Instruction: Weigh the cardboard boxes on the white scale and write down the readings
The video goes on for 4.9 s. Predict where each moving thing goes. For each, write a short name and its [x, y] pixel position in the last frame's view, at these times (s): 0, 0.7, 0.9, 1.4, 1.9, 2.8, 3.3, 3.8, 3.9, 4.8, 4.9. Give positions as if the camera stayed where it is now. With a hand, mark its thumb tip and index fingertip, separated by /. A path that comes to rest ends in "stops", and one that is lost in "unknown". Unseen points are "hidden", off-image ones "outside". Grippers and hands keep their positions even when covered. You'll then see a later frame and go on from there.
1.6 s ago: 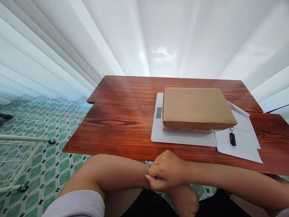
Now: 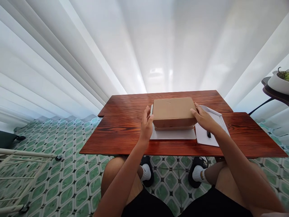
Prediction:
brown cardboard box: [174, 112] [175, 112] [175, 111] [175, 110] [171, 108] [136, 106] [128, 111] [129, 115] [129, 115] [126, 117] [126, 117]
left hand: [152, 114]/[148, 106] [156, 115]/[152, 107] [156, 114]/[152, 107] [154, 114]/[151, 106] [147, 112]/[147, 103] [109, 110]/[109, 102] [102, 114]/[102, 108] [103, 116]/[104, 111] [104, 117]/[104, 111] [100, 122]/[88, 107] [103, 123]/[94, 108]

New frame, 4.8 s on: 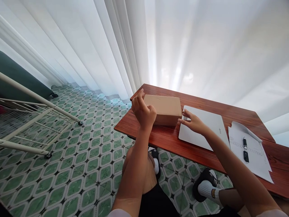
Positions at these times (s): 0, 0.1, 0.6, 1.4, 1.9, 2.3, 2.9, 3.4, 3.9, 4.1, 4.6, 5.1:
black pen: [245, 149] [245, 149] [245, 149] [245, 149] [247, 150] [251, 139] [279, 153] [277, 151] stops
left hand: [147, 107]/[143, 90] [150, 109]/[148, 93] [180, 119]/[191, 116] [270, 195]/[273, 198] [269, 194]/[273, 196] [264, 187]/[266, 189] [264, 186]/[265, 186] [260, 184]/[262, 186] stops

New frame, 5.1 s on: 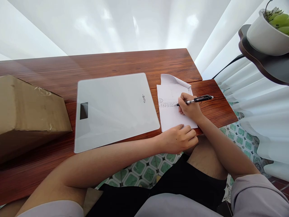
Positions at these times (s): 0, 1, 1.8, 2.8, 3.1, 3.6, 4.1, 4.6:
brown cardboard box: [24, 115] [24, 115] [24, 115] [24, 115] [24, 115] [24, 115] [24, 115] outside
black pen: [195, 101] [183, 102] [177, 104] hidden hidden [177, 105] stops
left hand: [188, 140]/[190, 140] [188, 139]/[191, 138] [187, 139]/[190, 138] [189, 146]/[188, 144] [162, 158]/[162, 149] unknown
right hand: [176, 98]/[183, 105] [186, 95]/[181, 89] [180, 94]/[175, 90] [172, 100]/[169, 109] [167, 105]/[165, 114] [95, 111]/[112, 126] [15, 106]/[39, 93] outside/[20, 99]

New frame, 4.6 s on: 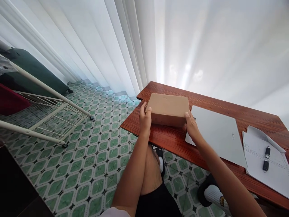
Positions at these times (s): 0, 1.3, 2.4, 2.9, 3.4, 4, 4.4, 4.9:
brown cardboard box: [168, 109] [172, 106] [225, 110] [240, 115] [238, 118] [237, 122] [236, 125] [234, 125]
left hand: [149, 107]/[146, 102] [151, 108]/[149, 100] [203, 114]/[198, 100] [213, 118]/[212, 106] [214, 119]/[213, 109] [212, 122]/[209, 113] [213, 123]/[210, 115] [209, 123]/[207, 115]
right hand: [186, 111]/[185, 105] [192, 113]/[190, 103] [264, 137]/[253, 119] [283, 143]/[271, 125] [280, 144]/[264, 127] [279, 143]/[262, 129] [277, 144]/[261, 130] [273, 143]/[257, 131]

